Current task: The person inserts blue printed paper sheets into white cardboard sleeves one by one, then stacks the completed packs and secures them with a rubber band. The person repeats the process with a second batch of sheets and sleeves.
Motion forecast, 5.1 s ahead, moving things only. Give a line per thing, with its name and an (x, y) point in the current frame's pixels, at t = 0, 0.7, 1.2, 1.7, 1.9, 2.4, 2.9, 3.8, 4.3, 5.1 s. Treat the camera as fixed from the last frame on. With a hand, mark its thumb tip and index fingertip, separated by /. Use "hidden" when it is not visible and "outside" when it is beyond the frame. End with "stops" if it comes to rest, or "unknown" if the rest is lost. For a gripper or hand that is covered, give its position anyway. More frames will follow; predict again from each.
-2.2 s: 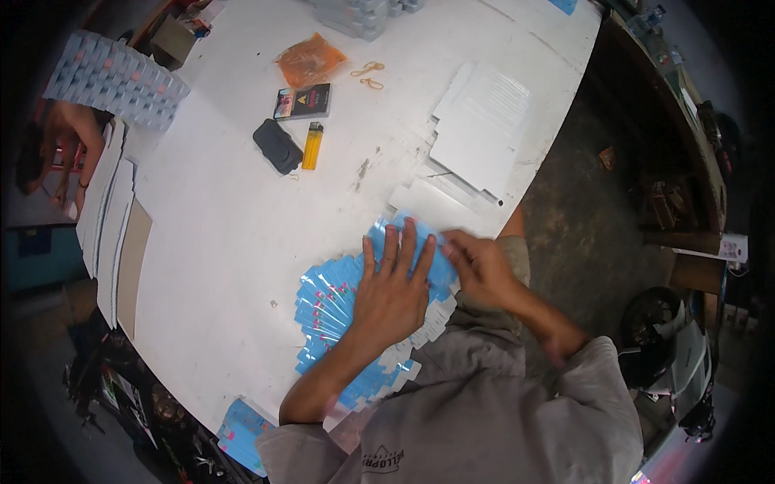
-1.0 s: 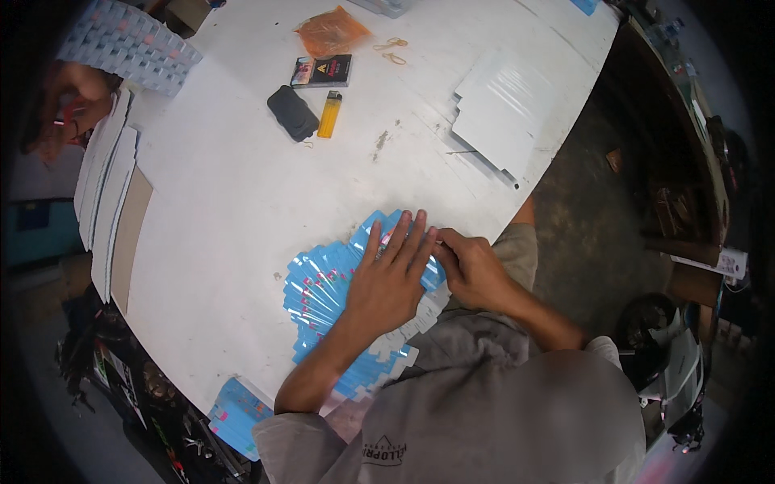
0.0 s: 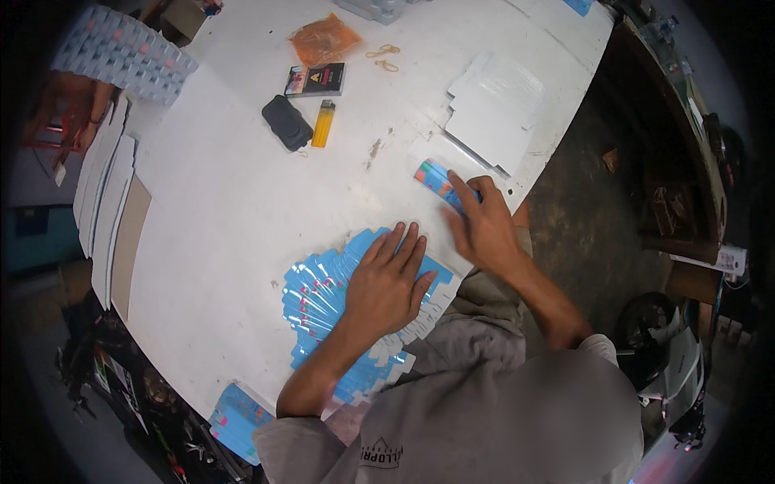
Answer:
blue and white carton blank: (448, 191) (420, 230) (418, 248) hidden hidden hidden hidden hidden hidden hidden
blue and white carton blank: hidden hidden hidden (490, 113) (467, 178) (424, 265) hidden hidden hidden hidden
blue and white carton blank: hidden hidden hidden hidden hidden (490, 113) (412, 249) hidden hidden hidden
right hand: (462, 202)/(456, 172) (450, 229)/(457, 232) (440, 242)/(438, 234) (462, 204)/(458, 186) (474, 165)/(468, 141) (458, 218)/(448, 196) (444, 238)/(437, 216) (450, 210)/(449, 198) (454, 223)/(448, 204) (466, 184)/(468, 168)

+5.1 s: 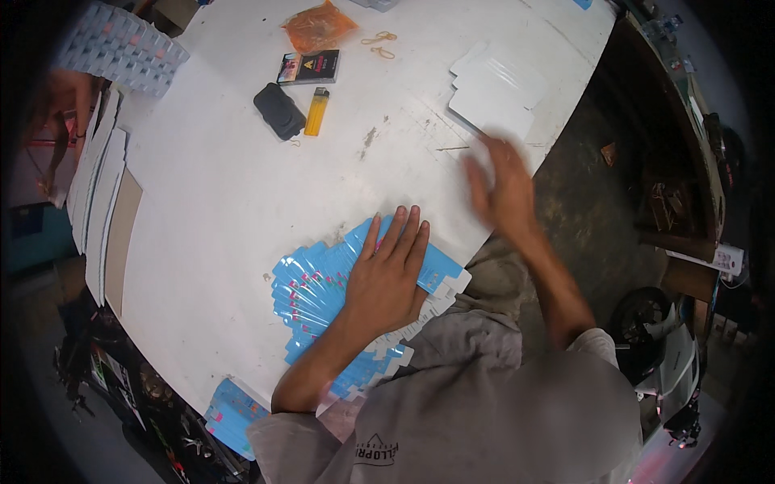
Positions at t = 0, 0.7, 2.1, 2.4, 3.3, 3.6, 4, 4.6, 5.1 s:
blue and white carton blank: hidden hidden (441, 183) (413, 230) hidden hidden hidden hidden hidden
blue and white carton blank: hidden hidden hidden (486, 95) (464, 215) (466, 184) (450, 185) hidden hidden
left hand: (428, 277)/(422, 227) (432, 282)/(428, 233) (430, 273)/(426, 226) (425, 277)/(430, 220) (438, 277)/(424, 231) (437, 272)/(425, 224) (430, 266)/(428, 219) (452, 285)/(436, 227) (476, 285)/(462, 230)
right hand: (463, 175)/(466, 159) (478, 174)/(476, 147) (461, 188)/(449, 161) (441, 231)/(439, 227) (445, 253)/(473, 181) (476, 221)/(464, 185) (453, 217)/(453, 183) (325, 268)/(305, 238) (317, 308)/(297, 289)

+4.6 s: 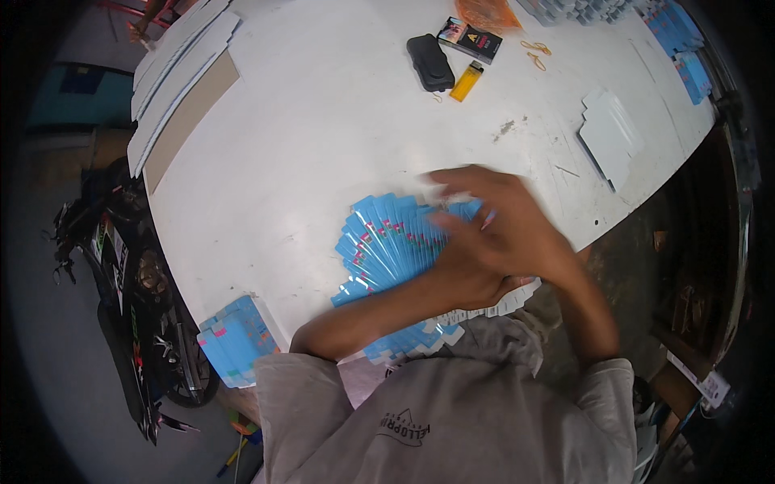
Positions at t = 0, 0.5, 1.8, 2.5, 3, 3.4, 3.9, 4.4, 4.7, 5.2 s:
blue and white carton blank: hidden hidden (600, 146) (551, 188) (485, 227) hidden hidden hidden hidden hidden
blue and white carton blank: hidden hidden hidden hidden (558, 208) (583, 181) (543, 223) (488, 232) hidden hidden
blue and white carton blank: hidden hidden hidden hidden hidden hidden hidden (557, 213) (587, 191) (553, 211)
left hand: (523, 287)/(533, 230) (539, 297)/(547, 244) (508, 267)/(520, 221) (503, 260)/(516, 226) (486, 265)/(520, 218) (507, 306)/(516, 213) (507, 263)/(518, 220) (501, 272)/(514, 220) (510, 312)/(513, 218) (510, 268)/(517, 225)
right hand: (441, 220)/(432, 183) (392, 256)/(377, 230) (558, 194)/(563, 175) (549, 200)/(560, 175) (519, 242)/(517, 235) (568, 215)/(577, 197) (550, 232)/(557, 209) (530, 239)/(529, 230) (559, 198)/(581, 185) (556, 218)/(565, 198)

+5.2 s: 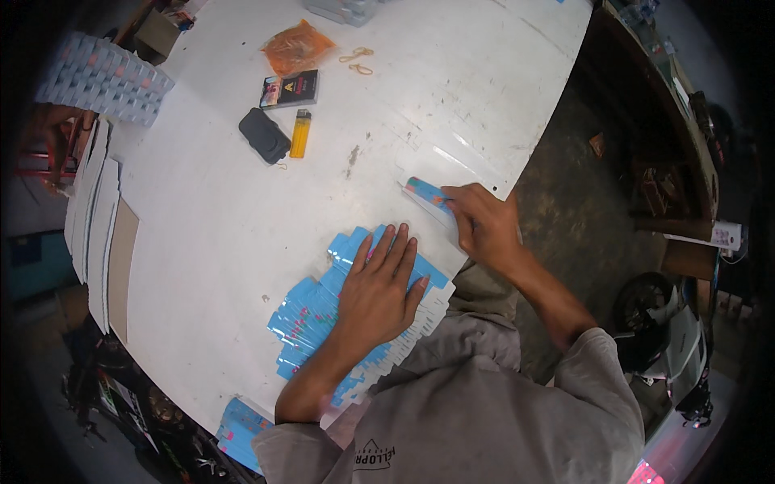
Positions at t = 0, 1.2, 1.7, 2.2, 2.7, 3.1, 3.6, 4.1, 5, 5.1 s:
bunch of folded blue cartons: (357, 318) (357, 318) (356, 320) (330, 323) (320, 338) (331, 337) (331, 338) (335, 331) (326, 278) (340, 288)
blue and white carton blank: (472, 155) (440, 195) (390, 266) hidden hidden hidden hidden hidden hidden hidden
left hand: (424, 281)/(411, 238) (423, 279)/(412, 236) (436, 304)/(412, 239) (340, 259)/(327, 226) (379, 248)/(354, 216) (401, 305)/(337, 259) (337, 337)/(279, 332) (305, 375)/(287, 403) (374, 296)/(298, 289) (370, 312)/(302, 281)
right hand: (446, 210)/(446, 186) (445, 204)/(444, 179) (413, 236)/(400, 211) (375, 344)/(355, 267) (386, 319)/(353, 253) (371, 289)/(341, 238) (365, 298)/(325, 247) (359, 305)/(319, 255) (379, 234)/(331, 213) (370, 248)/(333, 197)

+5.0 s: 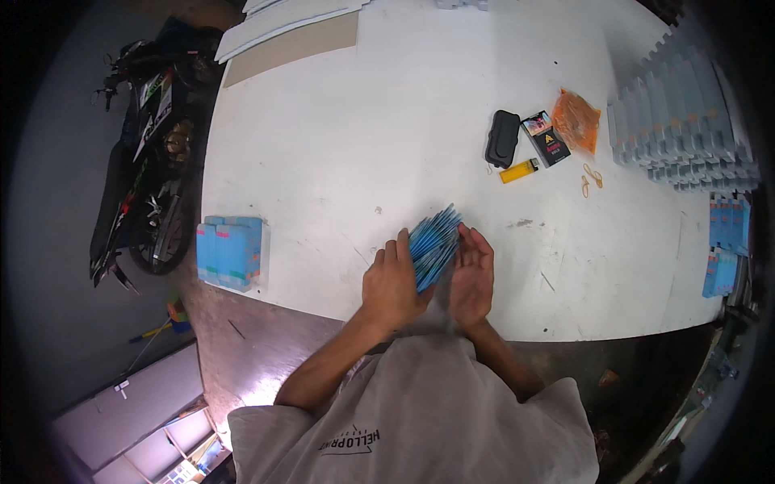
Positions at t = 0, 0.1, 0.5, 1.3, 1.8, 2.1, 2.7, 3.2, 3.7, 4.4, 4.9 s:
bunch of folded blue cartons: (426, 252) (419, 261) (422, 266) (426, 276) (419, 275) (415, 280) (416, 266) (417, 279) (417, 279) (415, 286) (416, 291)
left hand: (429, 290)/(400, 230) (414, 294)/(409, 231) (423, 297)/(427, 229) (400, 222)/(423, 230) (405, 228)/(424, 223) (411, 230)/(413, 205) (388, 256)/(375, 197) (399, 310)/(377, 236) (383, 300)/(372, 234) (393, 316)/(367, 244) (393, 322)/(370, 262)
right hand: (489, 281)/(479, 231) (481, 284)/(494, 231) (423, 291)/(446, 231) (371, 323)/(382, 260) (477, 274)/(507, 211) (498, 239)/(486, 203) (463, 258)/(475, 210) (461, 316)/(477, 242) (474, 314)/(478, 245) (476, 327)/(470, 256) (465, 353)/(470, 273)

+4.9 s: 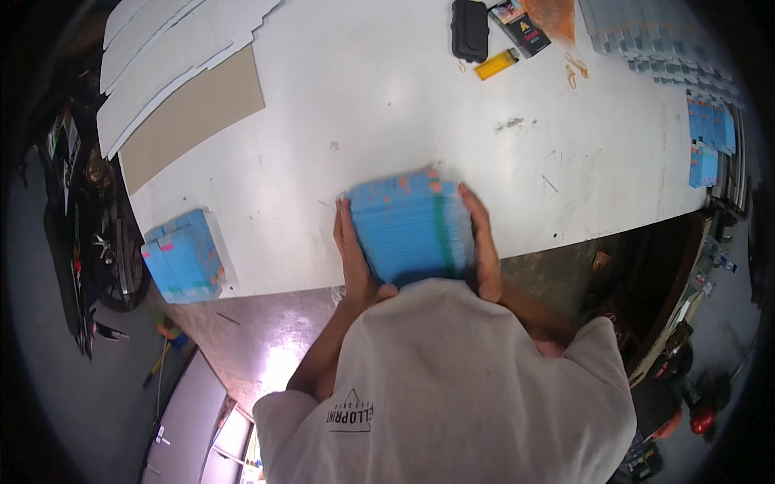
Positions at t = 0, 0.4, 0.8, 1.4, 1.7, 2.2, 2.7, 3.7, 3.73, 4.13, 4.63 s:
bunch of folded blue cartons: (409, 230) (417, 217) (415, 244) (420, 216) (407, 186) (406, 188) (405, 187) (397, 175) (397, 176) (396, 159) (400, 185)
left hand: (393, 274)/(340, 207) (390, 195)/(371, 169) (395, 297)/(378, 225) (396, 250)/(352, 192) (393, 218)/(339, 161) (378, 212)/(336, 163) (392, 224)/(340, 155) (383, 198)/(373, 133) (384, 196)/(373, 134) (381, 188)/(371, 135) (390, 207)/(382, 145)
right hand: (490, 291)/(464, 192) (454, 173)/(454, 146) (464, 289)/(448, 212) (450, 239)/(464, 172) (437, 210)/(460, 148) (427, 206)/(453, 158) (427, 213)/(447, 141) (419, 201)/(391, 135) (417, 197)/(390, 133) (413, 186)/(387, 131) (418, 206)/(396, 146)

